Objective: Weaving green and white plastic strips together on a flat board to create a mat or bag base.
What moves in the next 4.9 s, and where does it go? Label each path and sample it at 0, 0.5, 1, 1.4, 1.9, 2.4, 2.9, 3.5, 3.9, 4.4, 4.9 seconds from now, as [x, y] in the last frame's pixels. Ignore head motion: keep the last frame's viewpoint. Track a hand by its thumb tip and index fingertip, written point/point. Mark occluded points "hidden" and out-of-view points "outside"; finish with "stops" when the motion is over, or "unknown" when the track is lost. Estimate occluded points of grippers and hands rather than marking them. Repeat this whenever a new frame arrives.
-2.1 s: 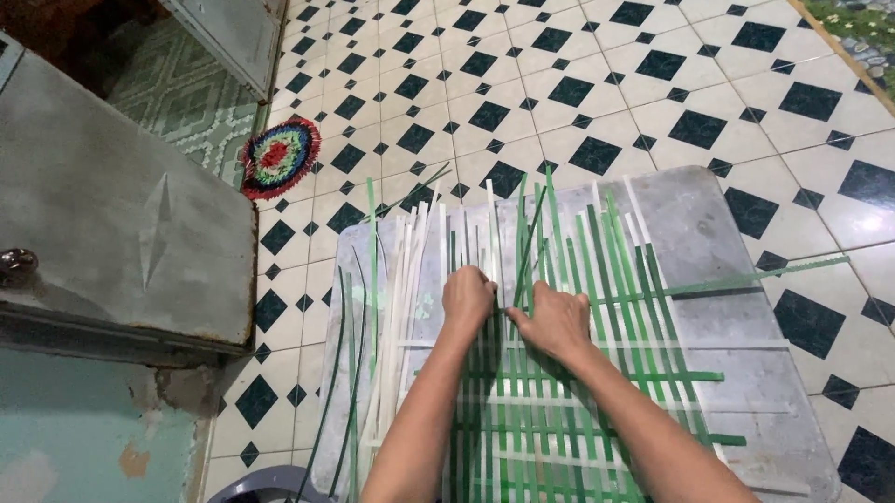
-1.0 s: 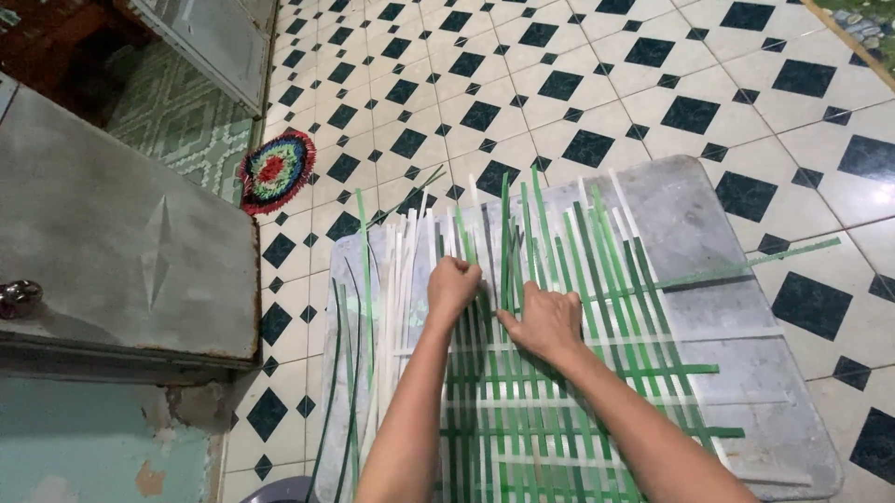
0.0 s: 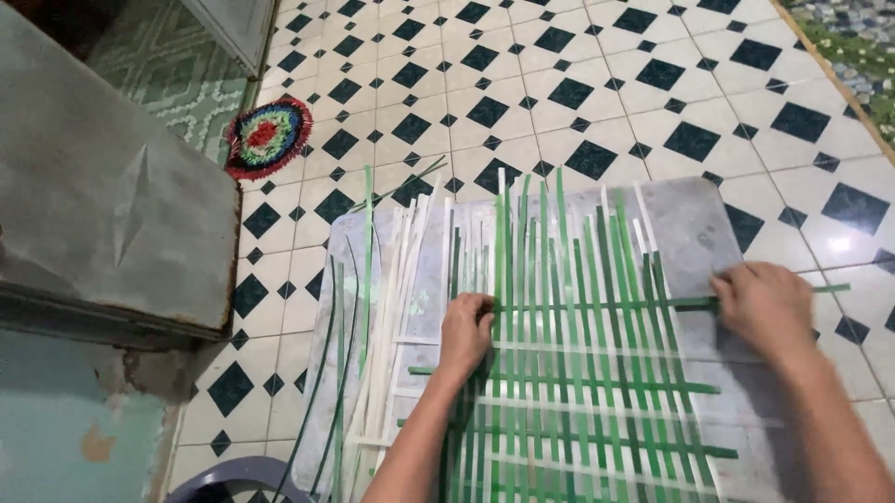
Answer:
dark green plastic strip: [654, 303] [627, 318] [607, 316] stops
left hand: [489, 314]/[494, 302] [489, 318]/[492, 307] [458, 315]/[448, 275] [477, 276]/[478, 275] [479, 280]/[465, 257] [482, 282]/[474, 287] [439, 303]/[435, 300] [465, 285]/[466, 284] [477, 271]/[477, 276] [456, 275]/[454, 285] [463, 285]/[469, 276]
right hand: [712, 278]/[725, 283] [675, 317]/[682, 324] [486, 313]/[484, 305] [487, 313]/[491, 312] [485, 314]/[489, 311] [485, 318]/[490, 317] [487, 316]/[492, 315] [477, 324]/[489, 318] stops

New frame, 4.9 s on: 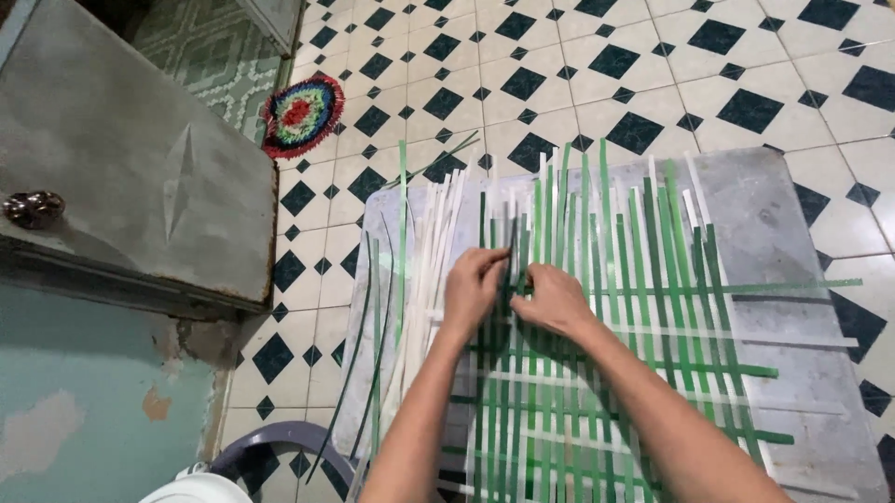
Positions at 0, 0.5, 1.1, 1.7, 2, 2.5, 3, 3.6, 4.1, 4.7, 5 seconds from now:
dark green plastic strip: [657, 291] [656, 290] [656, 290] [659, 294] [660, 293] [654, 291] [646, 289] [608, 286] [577, 285] [593, 280] [593, 281]
left hand: [501, 260]/[507, 251] [499, 254]/[492, 253] [470, 260]/[472, 262] [481, 272]/[479, 269] [484, 266]/[480, 273] [490, 289]/[493, 271] [482, 284]/[485, 271] [546, 361]/[509, 308] [547, 362]/[506, 310] [553, 351]/[525, 294] [529, 310]/[498, 263]
right hand: [510, 299]/[528, 295] [510, 295]/[528, 293] [510, 291]/[530, 294] [504, 294]/[530, 295] [504, 296]/[530, 296] [519, 293]/[529, 293] [760, 280]/[761, 286] [743, 278]/[757, 285] [724, 277]/[724, 275] [748, 276]/[741, 278] [743, 276]/[739, 281]

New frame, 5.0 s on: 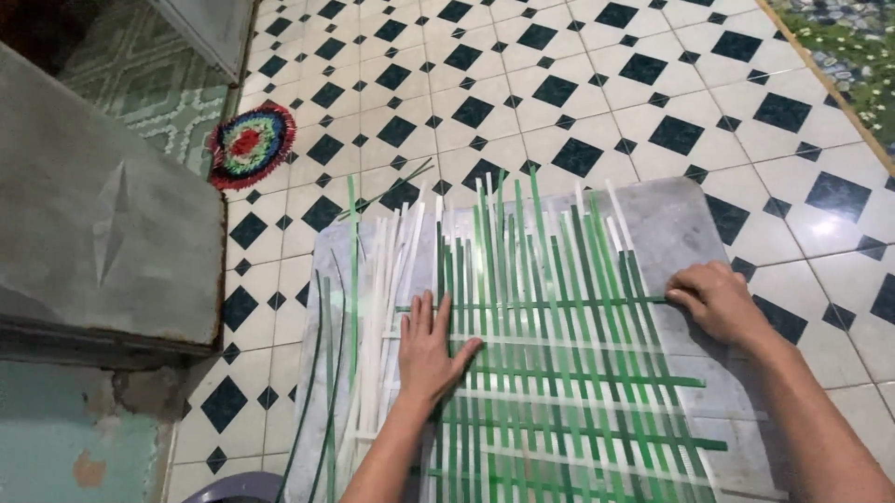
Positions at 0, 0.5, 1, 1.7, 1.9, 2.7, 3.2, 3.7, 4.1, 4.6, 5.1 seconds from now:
dark green plastic strip: [540, 305] [536, 324] [530, 326] [532, 330] [529, 332] [538, 333] stops
woven green and white strip mat: [551, 373] [551, 373] [551, 373] [545, 380] [541, 379] [547, 398] stops
left hand: [479, 340]/[446, 294] [469, 352]/[453, 323] [467, 357]/[459, 327] [523, 348]/[516, 330] [523, 343]/[515, 325] [501, 442]/[448, 384] [498, 438]/[442, 388] [482, 458]/[418, 410] [507, 457]/[438, 412] [492, 351]/[453, 302] [515, 478]/[460, 403]
right hand: [670, 292]/[668, 297] [668, 319]/[668, 320] [633, 321]/[639, 314] [534, 336]/[541, 328] [532, 333]/[541, 325] [606, 403]/[632, 352] [607, 398]/[637, 353] [610, 415]/[641, 354] [594, 424]/[624, 361] [567, 332]/[602, 279] [726, 436]/[756, 385]

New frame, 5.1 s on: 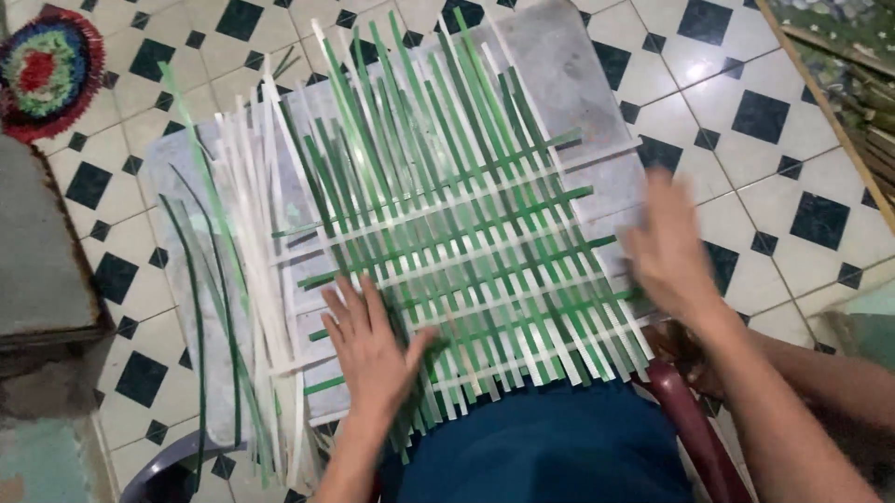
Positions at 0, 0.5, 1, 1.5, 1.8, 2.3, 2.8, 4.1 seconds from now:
left hand: [439, 330]/[367, 277] [430, 340]/[373, 299] [435, 339]/[370, 300] [472, 335]/[410, 283] [409, 261]/[359, 215] [405, 241]/[342, 204] [400, 242]/[341, 205] [419, 336]/[426, 319]
right hand: [617, 228]/[638, 172] [617, 343]/[619, 370] [615, 357]/[649, 358] [485, 287]/[490, 220] [485, 282]/[492, 216] [484, 277]/[491, 215] [485, 278]/[493, 216] [543, 357]/[489, 287]

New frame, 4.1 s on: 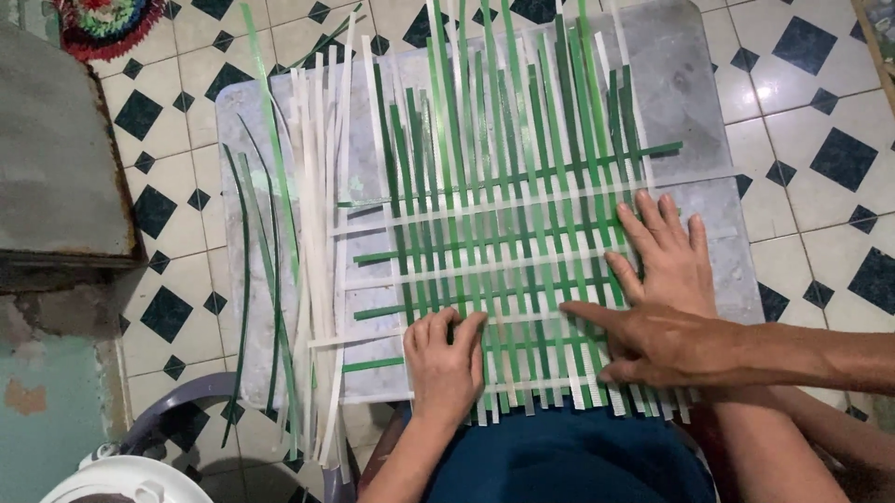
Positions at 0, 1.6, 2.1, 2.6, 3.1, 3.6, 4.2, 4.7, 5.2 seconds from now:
left hand: [469, 332]/[480, 317] [534, 311]/[511, 270] [461, 272]/[455, 259] [483, 274]/[469, 268] [485, 273]/[471, 272] [456, 259]/[431, 240] [452, 250]/[417, 234] stops
right hand: [596, 378]/[557, 298] [870, 14]/[850, 20] [543, 285]/[554, 260] [541, 284]/[561, 257] [543, 278]/[565, 263] [581, 244]/[602, 216] [584, 239]/[598, 210] [577, 239]/[602, 225] [579, 239]/[604, 226]

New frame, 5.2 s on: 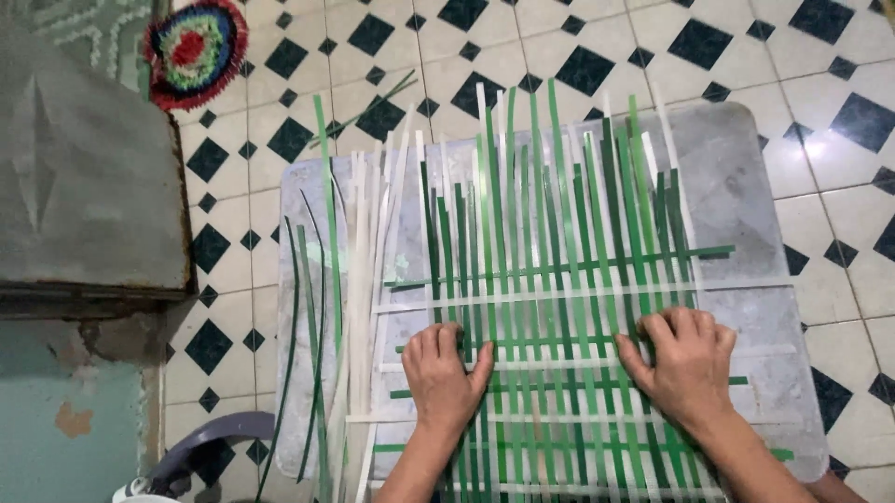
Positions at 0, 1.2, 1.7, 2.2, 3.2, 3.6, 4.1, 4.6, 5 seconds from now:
dark green plastic strip: [559, 268] [559, 268] [559, 268] [557, 272] [558, 291] [562, 295] [562, 295] [564, 290] [564, 288]
left hand: [487, 343]/[457, 330] [514, 318]/[492, 318] [505, 318]/[490, 299] [505, 275]/[482, 273] [494, 286]/[483, 269] [523, 342]/[480, 284] [490, 322]/[442, 278] [533, 318]/[503, 290] [529, 318]/[485, 278]
right hand: [620, 342]/[647, 330] [607, 302]/[612, 309] [605, 309]/[612, 306] [590, 267]/[610, 262] [621, 267]/[625, 274] [602, 309]/[626, 257] [695, 296]/[705, 255] [540, 296]/[551, 278] [541, 296]/[545, 281]

